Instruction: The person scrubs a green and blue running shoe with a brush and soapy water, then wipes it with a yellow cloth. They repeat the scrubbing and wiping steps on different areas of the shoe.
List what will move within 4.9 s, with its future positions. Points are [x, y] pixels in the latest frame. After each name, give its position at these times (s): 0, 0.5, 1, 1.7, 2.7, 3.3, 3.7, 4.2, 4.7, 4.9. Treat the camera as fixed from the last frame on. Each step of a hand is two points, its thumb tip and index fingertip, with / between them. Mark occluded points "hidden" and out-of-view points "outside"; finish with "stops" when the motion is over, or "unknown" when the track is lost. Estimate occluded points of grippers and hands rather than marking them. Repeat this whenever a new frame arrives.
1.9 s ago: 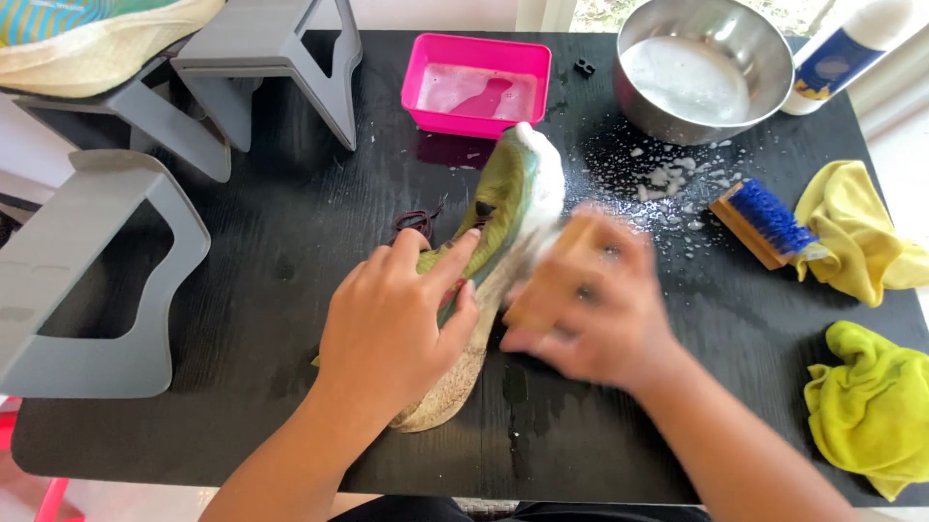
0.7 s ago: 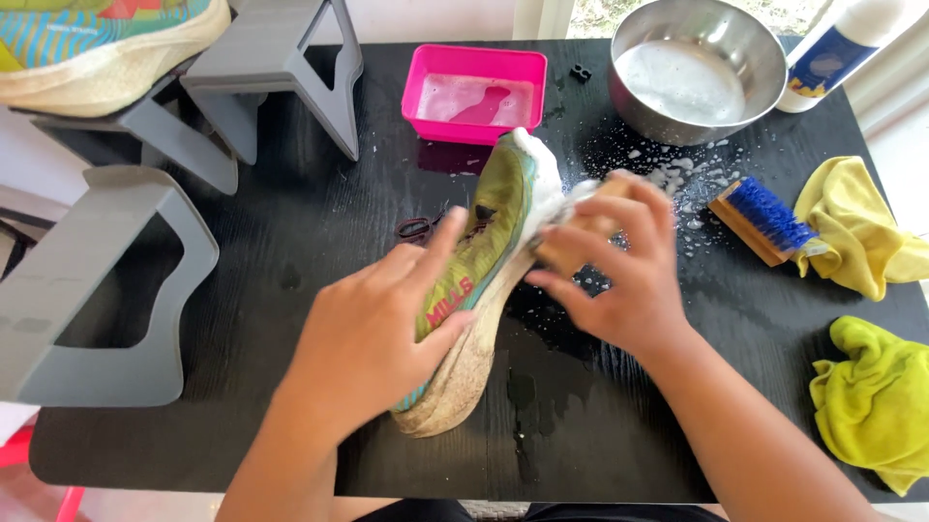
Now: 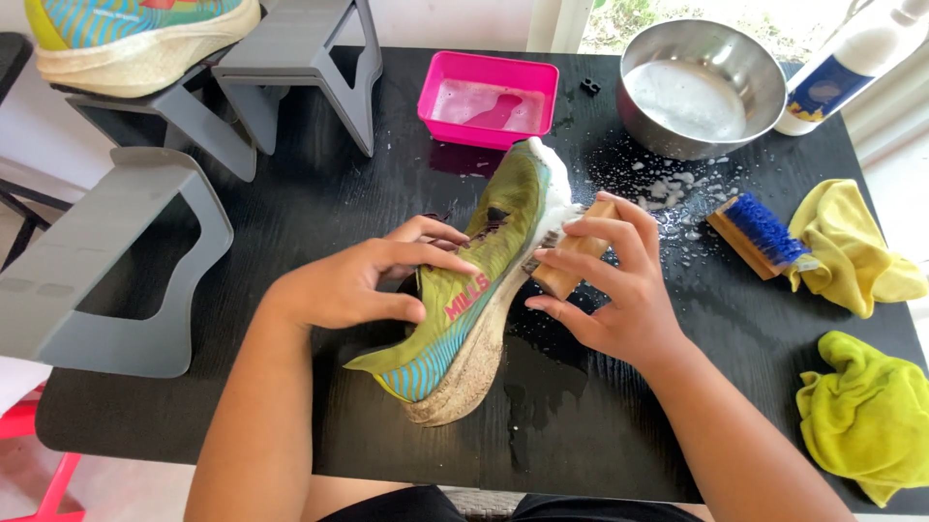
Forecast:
wooden scrub brush with dark bristles: [573, 248] [540, 279] [587, 214] [603, 215] [623, 211] [599, 246] [552, 282] [575, 241] [544, 280] [576, 251]
left hand: [429, 314]/[473, 281] [433, 286]/[433, 267] [439, 272]/[480, 234] [413, 286]/[491, 260] [402, 291]/[495, 272] [411, 286]/[494, 266] [389, 288]/[492, 267] [408, 287]/[493, 264] [402, 284]/[494, 263] [401, 291]/[495, 265]
right hand: [528, 305]/[542, 258] [499, 343]/[506, 296] [533, 256]/[560, 220] [557, 248]/[578, 214] [573, 243]/[593, 216] [567, 268]/[563, 257] [496, 322]/[517, 330] [518, 276]/[542, 241] [494, 327]/[506, 310] [515, 301]/[542, 266]

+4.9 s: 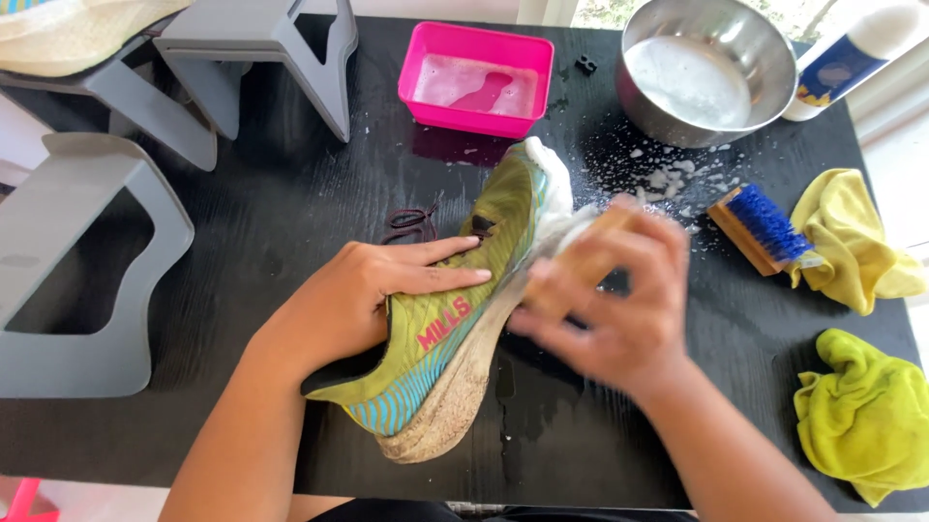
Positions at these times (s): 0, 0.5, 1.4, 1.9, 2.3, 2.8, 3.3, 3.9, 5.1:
green and blue running shoe: [459, 307] [458, 308] [454, 310] [459, 309] [453, 317] [442, 340] [434, 341] [438, 339] [436, 330]
wooden scrub brush with dark bristles: [578, 261] [562, 267] [550, 292] [611, 225] [629, 219] [626, 257] [594, 268] [579, 298] [572, 276]
left hand: [383, 302]/[488, 277] [407, 303]/[482, 280] [404, 299]/[479, 281] [422, 303]/[480, 280] [409, 305]/[480, 290] [413, 314]/[470, 314] [407, 314]/[462, 317] [415, 315]/[464, 318] [407, 313]/[460, 306]
right hand: [510, 315]/[541, 278] [505, 319]/[523, 283] [507, 357]/[509, 328] [548, 272]/[575, 234] [571, 268]/[602, 214] [592, 297]/[604, 279] [549, 332]/[561, 287] [524, 365]/[534, 348] [520, 317]/[553, 286]

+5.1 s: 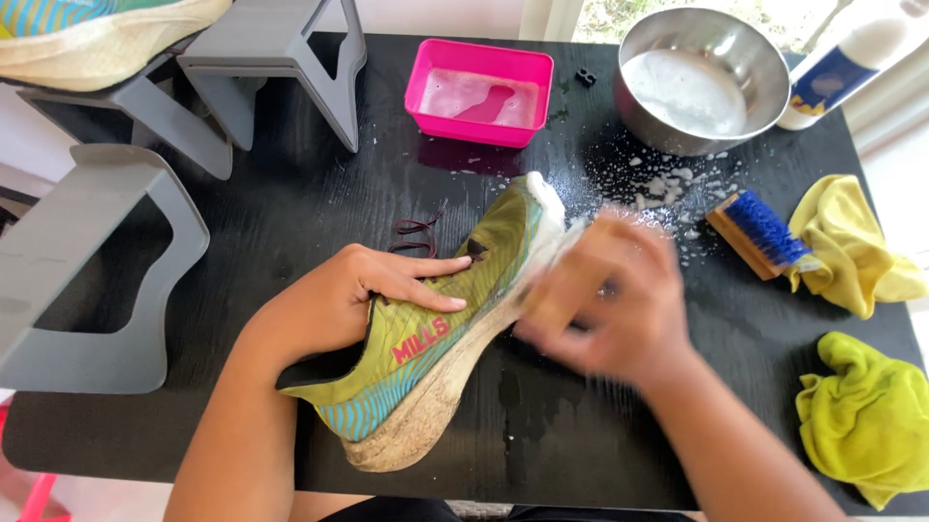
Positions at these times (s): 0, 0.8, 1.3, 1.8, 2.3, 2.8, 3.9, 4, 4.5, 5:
green and blue running shoe: [438, 328] [449, 328] [455, 330] [453, 326] stops
wooden scrub brush with dark bristles: [569, 276] [583, 254] [595, 266] [572, 282] [609, 250] [562, 297] [576, 268] [608, 239] [548, 300] [586, 254]
left hand: [410, 313]/[461, 304] [409, 312]/[470, 304] [433, 313]/[472, 305] [432, 313]/[467, 299] [442, 325]/[463, 301] [441, 318]/[460, 296] stops
right hand: [519, 316]/[551, 285] [529, 299]/[559, 255] [547, 318]/[571, 272] [524, 328]/[541, 280] [554, 280]/[588, 240] [516, 357]/[534, 310] [529, 316]/[555, 271] [555, 275]/[586, 235] [503, 354]/[516, 319] [531, 302]/[561, 255]

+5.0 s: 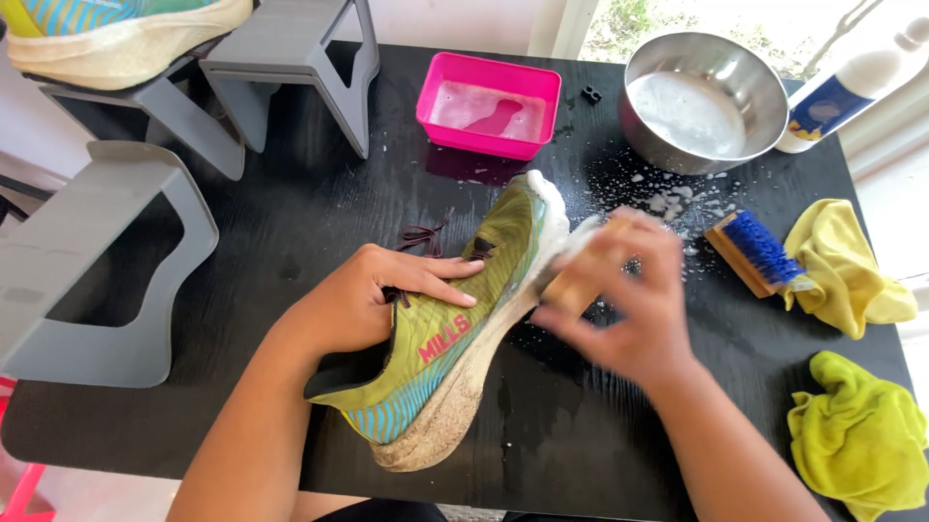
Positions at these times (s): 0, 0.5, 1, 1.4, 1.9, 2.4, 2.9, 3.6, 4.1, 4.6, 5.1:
wooden scrub brush with dark bristles: [588, 267] [588, 281] [563, 287] [604, 253] [575, 299] [546, 297] [584, 270] [594, 272] [565, 285] [614, 248] [566, 287]
left hand: [447, 316]/[470, 300] [449, 311]/[464, 296] [449, 297]/[465, 264] [448, 315]/[469, 275] [431, 307]/[464, 280] [431, 304]/[461, 277] [435, 304]/[464, 276] [427, 299]/[466, 280] [424, 294]/[473, 282] [427, 298]/[476, 286] [405, 298]/[474, 286]
right hand: [533, 311]/[564, 266] [530, 334]/[564, 290] [513, 333]/[539, 302] [550, 295]/[581, 248] [520, 350]/[532, 355] [507, 336]/[517, 334] [526, 308]/[562, 322] [537, 318]/[564, 300] [512, 340]/[539, 311] [556, 291]/[587, 246] [520, 351]/[529, 314]

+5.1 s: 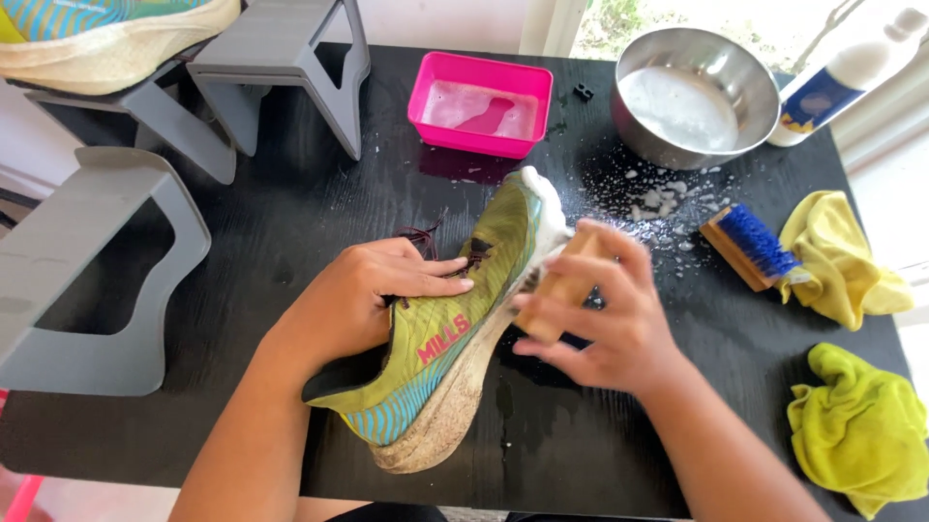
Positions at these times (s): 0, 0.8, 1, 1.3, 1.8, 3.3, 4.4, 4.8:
green and blue running shoe: [457, 326] [445, 338] [441, 338] [444, 331] [458, 320] [465, 313] stops
wooden scrub brush with dark bristles: [560, 283] [594, 284] [618, 254] [615, 247] [550, 322] [580, 264] [591, 257] [567, 288]
left hand: [398, 299]/[468, 285] [437, 317]/[469, 298] [428, 319]/[467, 298] [432, 312]/[469, 290] [423, 302]/[477, 257] stops
right hand: [516, 349]/[523, 311] [551, 329]/[567, 310] [583, 306]/[591, 253] [569, 288]/[587, 245] [504, 389]/[509, 346] [531, 293]/[547, 300] [525, 299]/[540, 283] [512, 340]/[527, 344]

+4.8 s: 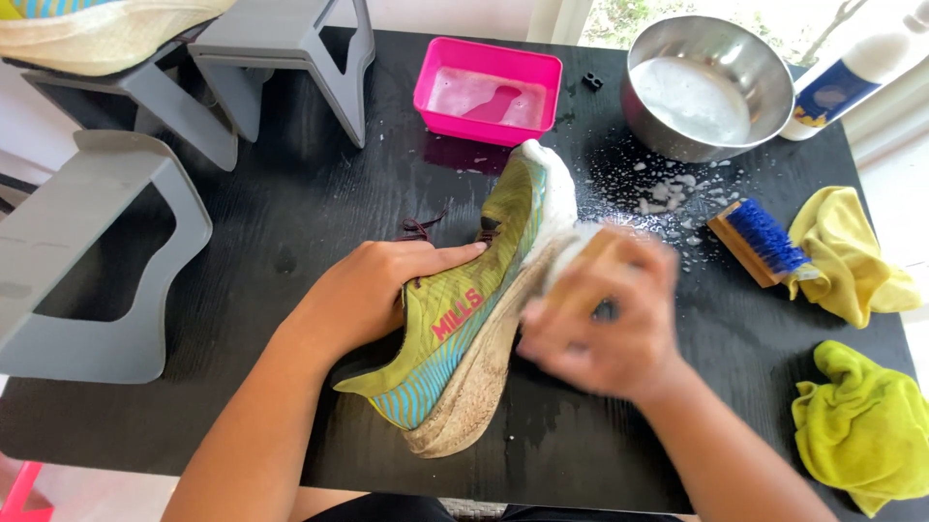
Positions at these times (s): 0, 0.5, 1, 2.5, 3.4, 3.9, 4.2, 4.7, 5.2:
green and blue running shoe: [470, 304] [470, 306] [461, 332] [459, 350] [458, 350] [458, 348] [463, 322] stops
wooden scrub brush with dark bristles: [578, 283] [591, 244] [645, 244] [647, 256] [644, 235] [647, 266] [650, 239] [600, 268] [642, 237]
left hand: [432, 291]/[483, 249] [429, 290]/[483, 251] [436, 304]/[489, 278] [441, 326]/[485, 296] [445, 325]/[490, 293] [436, 316]/[493, 292] [432, 299]/[485, 262] stops
right hand: [521, 334]/[535, 339] [542, 271]/[561, 290] [613, 294]/[628, 245] [621, 324]/[628, 260] [619, 258]/[630, 219] [605, 317]/[616, 272] [604, 277]/[627, 238] [547, 324]/[571, 285] [591, 267]/[619, 226]

